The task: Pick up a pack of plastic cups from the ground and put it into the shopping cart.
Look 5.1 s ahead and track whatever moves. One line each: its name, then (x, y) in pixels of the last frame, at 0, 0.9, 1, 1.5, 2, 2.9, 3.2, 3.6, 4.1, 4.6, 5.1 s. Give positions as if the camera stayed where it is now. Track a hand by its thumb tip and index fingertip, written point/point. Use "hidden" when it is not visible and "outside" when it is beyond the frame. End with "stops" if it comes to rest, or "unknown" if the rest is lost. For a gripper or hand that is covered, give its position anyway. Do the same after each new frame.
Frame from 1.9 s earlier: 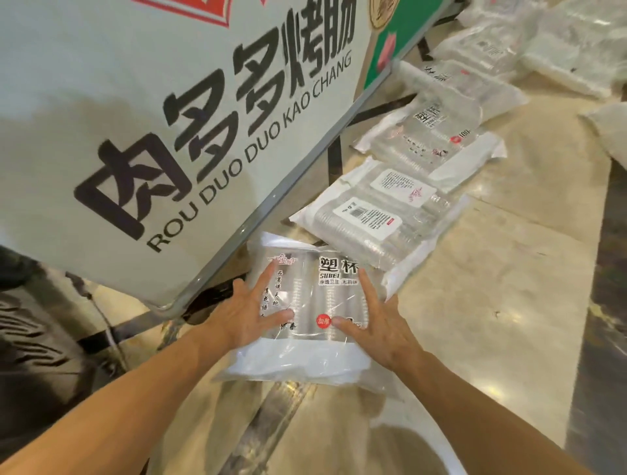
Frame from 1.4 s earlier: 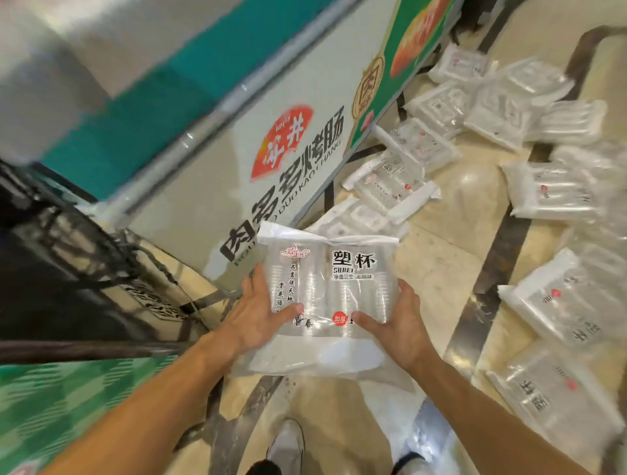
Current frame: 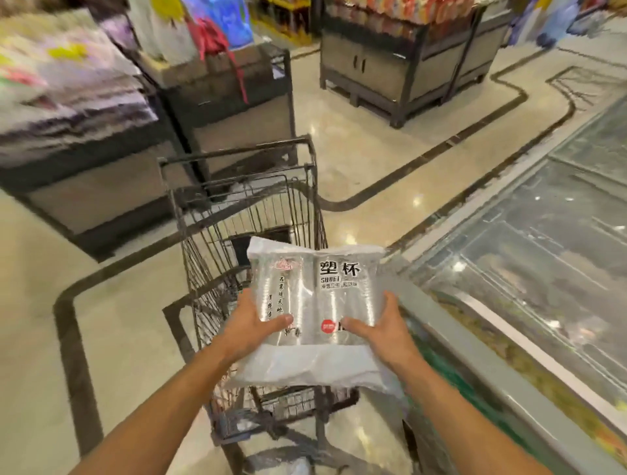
clear pack of plastic cups: (315, 315) (293, 368) (293, 368) (298, 374) stops
left hand: (295, 321)/(273, 290) (283, 371)/(254, 362) (286, 370)/(254, 362) (295, 326)/(281, 293) outside/(579, 401) unknown
right hand: (342, 319)/(376, 292) (309, 371)/(331, 345) (311, 368)/(332, 339) (335, 330)/(345, 312) outside unknown

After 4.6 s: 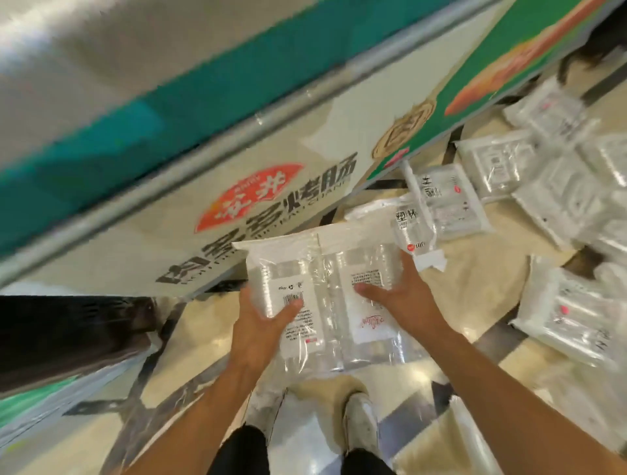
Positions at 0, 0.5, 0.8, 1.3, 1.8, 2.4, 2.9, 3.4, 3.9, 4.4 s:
clear pack of plastic cups: (331, 299) hidden hidden hidden hidden outside outside outside outside hidden

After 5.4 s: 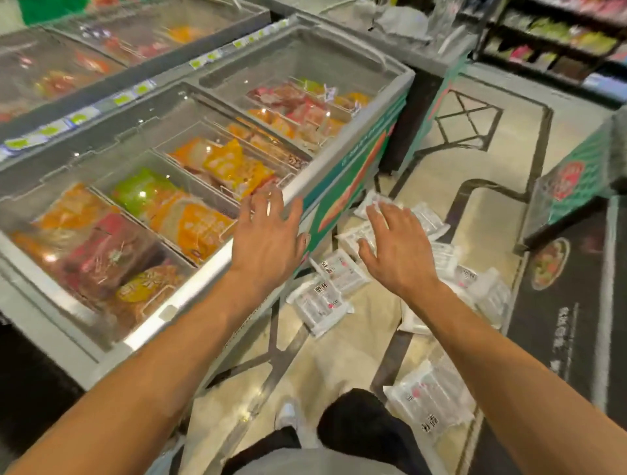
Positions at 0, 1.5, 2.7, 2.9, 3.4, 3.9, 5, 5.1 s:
clear pack of plastic cups: (343, 271) (340, 274) (331, 189) (265, 245) outside hidden outside outside
left hand: (302, 234)/(288, 199) (336, 263)/(329, 256) (314, 173)/(286, 187) (239, 238)/(210, 267) outside unknown
right hand: (364, 238)/(374, 208) (344, 272)/(356, 281) (348, 172)/(350, 155) (281, 217)/(268, 185) outside unknown

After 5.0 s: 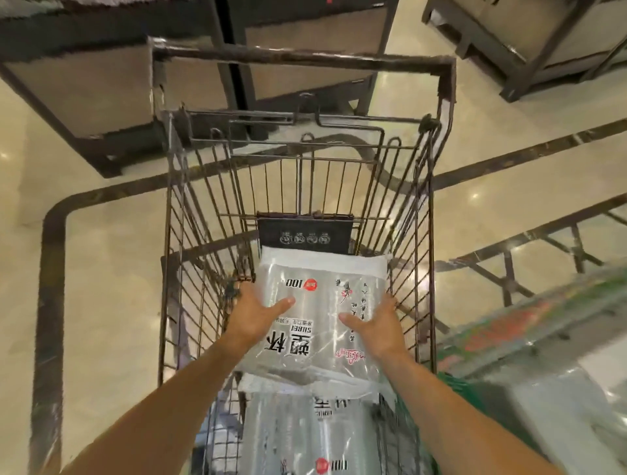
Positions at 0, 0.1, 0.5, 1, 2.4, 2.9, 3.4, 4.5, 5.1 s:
left hand: (295, 297)/(266, 292) (299, 299)/(273, 292) (302, 306)/(271, 298) (315, 305)/(279, 273) unknown
right hand: (335, 313)/(379, 288) (337, 311)/(378, 287) (340, 320)/(377, 302) (348, 314)/(381, 286) unknown

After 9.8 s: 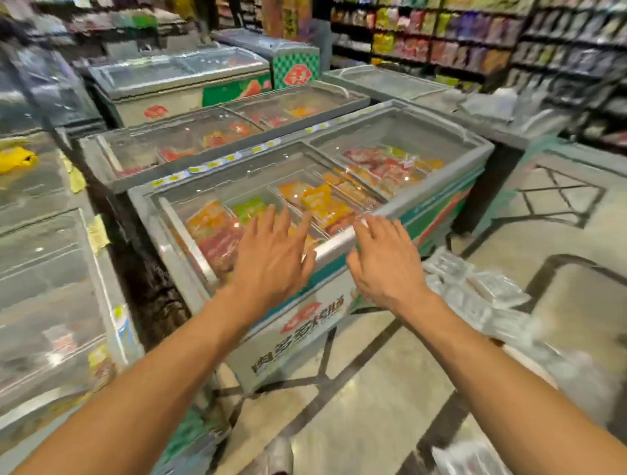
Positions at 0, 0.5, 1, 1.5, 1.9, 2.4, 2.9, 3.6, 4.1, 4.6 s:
clear pack of plastic cups: (467, 306) (467, 306) (467, 306) (467, 306) (467, 306) (452, 299) (464, 284) (508, 185) (407, 181) (208, 331)
left hand: (315, 249)/(302, 219) (441, 191)/(437, 172) (509, 184)/(505, 174) (488, 243)/(481, 238) (461, 288)/(447, 283) (451, 293)/(442, 290) (461, 277)/(451, 270) (499, 176)/(486, 172) (392, 181)/(383, 172) (170, 342)/(147, 354)
right hand: (353, 248)/(359, 222) (497, 206)/(511, 200) (559, 209)/(570, 212) (517, 262)/(524, 265) (485, 302)/(491, 308) (469, 300)/(478, 313) (478, 284)/(485, 294) (528, 180)/(530, 188) (418, 165)/(410, 167) (202, 286)/(201, 285)

